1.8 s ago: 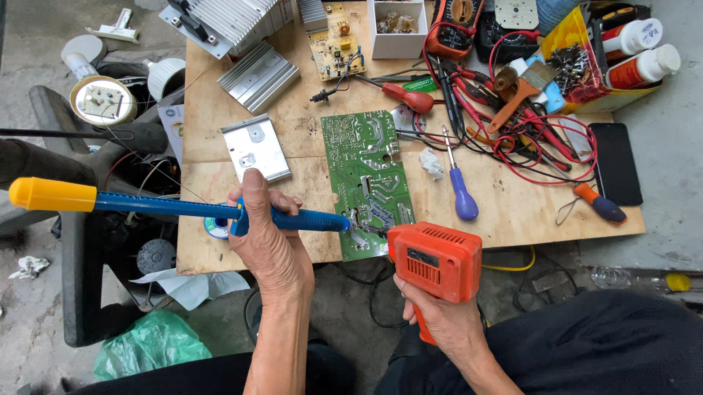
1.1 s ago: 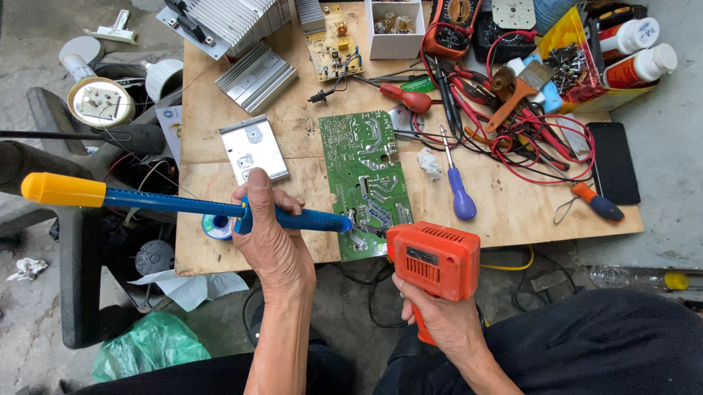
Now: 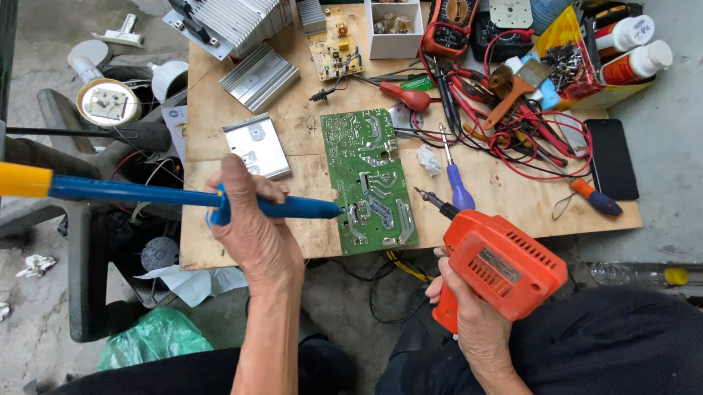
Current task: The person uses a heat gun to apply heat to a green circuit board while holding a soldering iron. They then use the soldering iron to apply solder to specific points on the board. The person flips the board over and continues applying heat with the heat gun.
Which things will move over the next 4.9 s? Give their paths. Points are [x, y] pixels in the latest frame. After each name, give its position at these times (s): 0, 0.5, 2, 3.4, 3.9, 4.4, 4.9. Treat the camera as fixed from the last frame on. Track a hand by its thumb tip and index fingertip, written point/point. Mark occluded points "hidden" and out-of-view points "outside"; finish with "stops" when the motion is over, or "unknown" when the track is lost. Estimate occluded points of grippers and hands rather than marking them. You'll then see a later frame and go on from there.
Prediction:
blue desoldering pump with yellow cap: [198, 199] [225, 193] [393, 324] [329, 243] stops
orange soldering gun: [497, 267] [476, 266] [508, 201] [478, 241] [465, 233] [467, 232] [467, 266]
left hand: [234, 164]/[240, 185] [279, 176]/[271, 182] [411, 336]/[406, 307] [356, 228]/[351, 226] [351, 232]/[348, 226] [352, 232]/[349, 226] [349, 234]/[343, 223]
right hand: [444, 261]/[442, 271] [430, 270]/[435, 270] [456, 211]/[448, 202] [436, 255]/[466, 233] [426, 236]/[442, 225] [429, 232]/[434, 218] [424, 273]/[445, 242]

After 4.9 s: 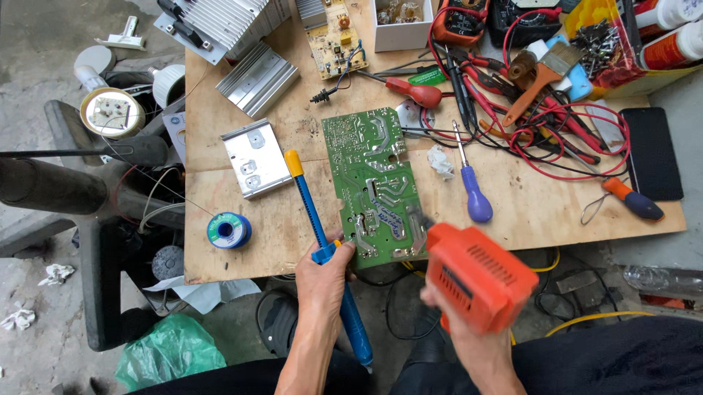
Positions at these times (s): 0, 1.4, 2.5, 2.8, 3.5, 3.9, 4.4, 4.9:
blue desoldering pump with yellow cap: [326, 255] [326, 257] [325, 258] [291, 253] [232, 242] [212, 246] [195, 251] [199, 227]
orange soldering gun: [478, 279] [443, 288] [405, 314] [430, 301] [443, 287] [439, 290] [430, 299] [437, 293]
left hand: [350, 242]/[345, 229] [349, 244]/[344, 229] [349, 243]/[344, 232] [311, 226]/[311, 227] [262, 214]/[248, 216] [235, 215]/[229, 215] [221, 216]/[230, 222] [232, 189]/[235, 198]
right hand: [430, 285]/[453, 251] [408, 304]/[416, 304] [409, 319]/[405, 296] [412, 320]/[422, 291] [407, 304]/[415, 277] [406, 305]/[415, 273] [406, 311]/[409, 278] [405, 305]/[409, 272]

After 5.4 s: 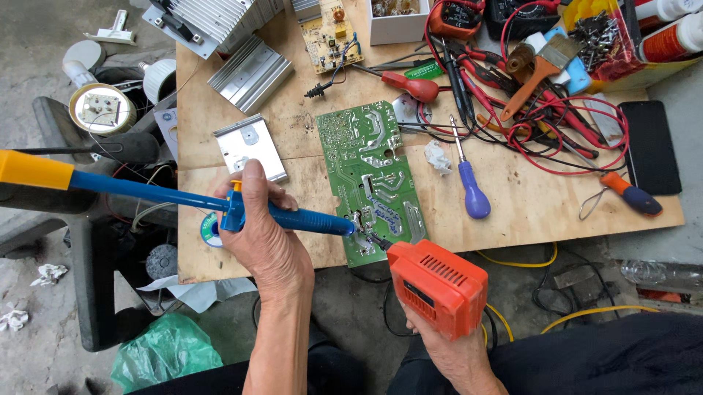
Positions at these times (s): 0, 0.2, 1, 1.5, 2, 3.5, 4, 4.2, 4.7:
blue desoldering pump with yellow cap: [211, 204] [216, 198] [216, 192] [216, 193] [175, 225] [223, 265] [235, 265] [238, 267] [247, 269]
orange soldering gun: [438, 287] [437, 287] [435, 286] [435, 285] [470, 295] [471, 217] [478, 209] stops
left hand: [252, 166]/[249, 181] [259, 163]/[256, 177] [261, 158]/[254, 172] [260, 158]/[253, 174] [188, 182]/[199, 196] [216, 229]/[224, 232] [227, 227]/[238, 241] [225, 231]/[240, 245] [245, 236]/[253, 255]
right hand: [400, 301]/[410, 285] [401, 302]/[410, 277] [399, 302]/[408, 272] [400, 302]/[407, 271] [417, 298]/[441, 258] [481, 246]/[522, 200] [392, 346]/[393, 307] [381, 340]/[385, 324] [375, 348]/[380, 336]

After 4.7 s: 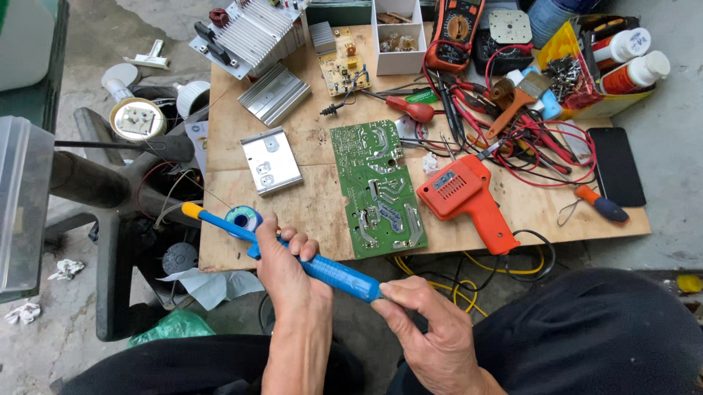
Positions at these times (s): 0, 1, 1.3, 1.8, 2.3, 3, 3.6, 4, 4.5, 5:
blue desoldering pump with yellow cap: [269, 246] [226, 252] [207, 242] [214, 222] [224, 219] [226, 218] [237, 211] stops
orange soldering gun: [461, 193] [493, 188] [495, 254] [446, 271] [440, 269] [432, 268] [432, 271] [434, 267] stops
left hand: [270, 217]/[274, 234] [211, 220]/[223, 229] [207, 207]/[217, 218] [242, 192]/[248, 205] [251, 190]/[252, 198] [252, 189]/[251, 197] [266, 183]/[263, 193] [265, 182]/[265, 194] [265, 184]/[263, 193] [258, 183]/[264, 196]
right hand: [378, 306]/[383, 293] [483, 222]/[503, 201] [443, 265]/[450, 265] [413, 290]/[419, 283] [407, 287]/[411, 272] [400, 282]/[399, 247] [403, 287]/[402, 254] [404, 282]/[402, 247] [402, 281]/[400, 248] [404, 282]/[407, 245]

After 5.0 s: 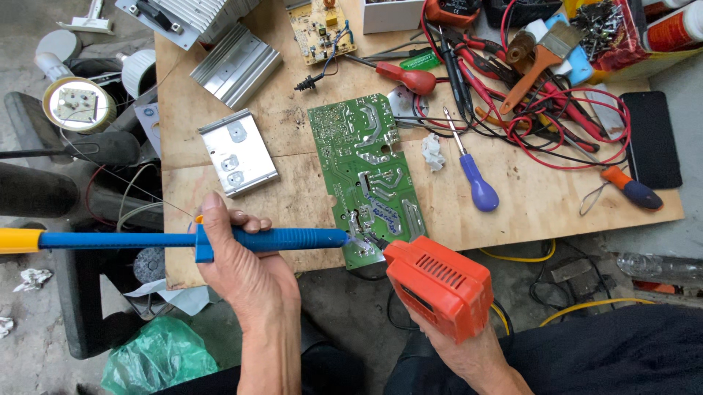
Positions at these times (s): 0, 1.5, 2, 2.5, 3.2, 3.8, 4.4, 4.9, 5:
blue desoldering pump with yellow cap: [185, 240] [318, 236] [317, 239] [319, 239] [319, 239] [335, 246] [348, 247] [278, 243] [250, 231]
orange soldering gun: [439, 287] [442, 285] [459, 283] [456, 284] [463, 284] [467, 286] [486, 280] [455, 283] [455, 282]
green circuit board: [366, 178] [368, 178] [373, 181] [373, 180] [377, 177] [380, 176] [385, 173] [368, 169] [368, 169]
left hand: [210, 200]/[222, 214] [343, 229]/[342, 223] [349, 228]/[345, 228] [351, 231]/[347, 225] [350, 232]/[349, 227] [357, 223]/[364, 232] [369, 222]/[368, 227] [294, 215]/[295, 221] [273, 204]/[277, 220]
right hand: [402, 300]/[404, 257] [410, 307]/[416, 263] [418, 300]/[420, 286] [419, 303]/[428, 321] [423, 301]/[429, 301] [431, 303]/[433, 264] [441, 293]/[454, 321] [418, 298]/[418, 260] [417, 299]/[421, 273]

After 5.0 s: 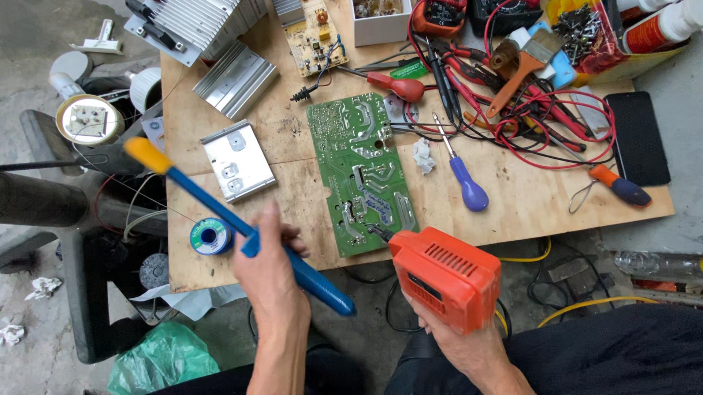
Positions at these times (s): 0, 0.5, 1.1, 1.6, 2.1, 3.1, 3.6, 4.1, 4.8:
blue desoldering pump with yellow cap: [247, 232] [187, 210] [193, 207] [196, 207] [201, 204] [249, 183] [279, 167] stops
orange soldering gun: [446, 279] [430, 274] [430, 272] [431, 273] [431, 272] [506, 222] [530, 219] [528, 210] [528, 210]
left hand: [269, 206]/[273, 221] [206, 171]/[222, 185] [209, 170]/[226, 191] [214, 170]/[229, 187] [219, 166]/[233, 184] [263, 202]/[217, 176] [350, 248]/[335, 236] [348, 244]/[349, 235] [354, 245]/[369, 244]
right hand: [410, 296]/[413, 271] [400, 295]/[405, 252] [398, 289]/[400, 260] [399, 291]/[402, 264] [399, 289]/[400, 263] [499, 250]/[534, 231] [515, 249]/[547, 241] [429, 235]/[436, 216] [432, 228]/[436, 209]

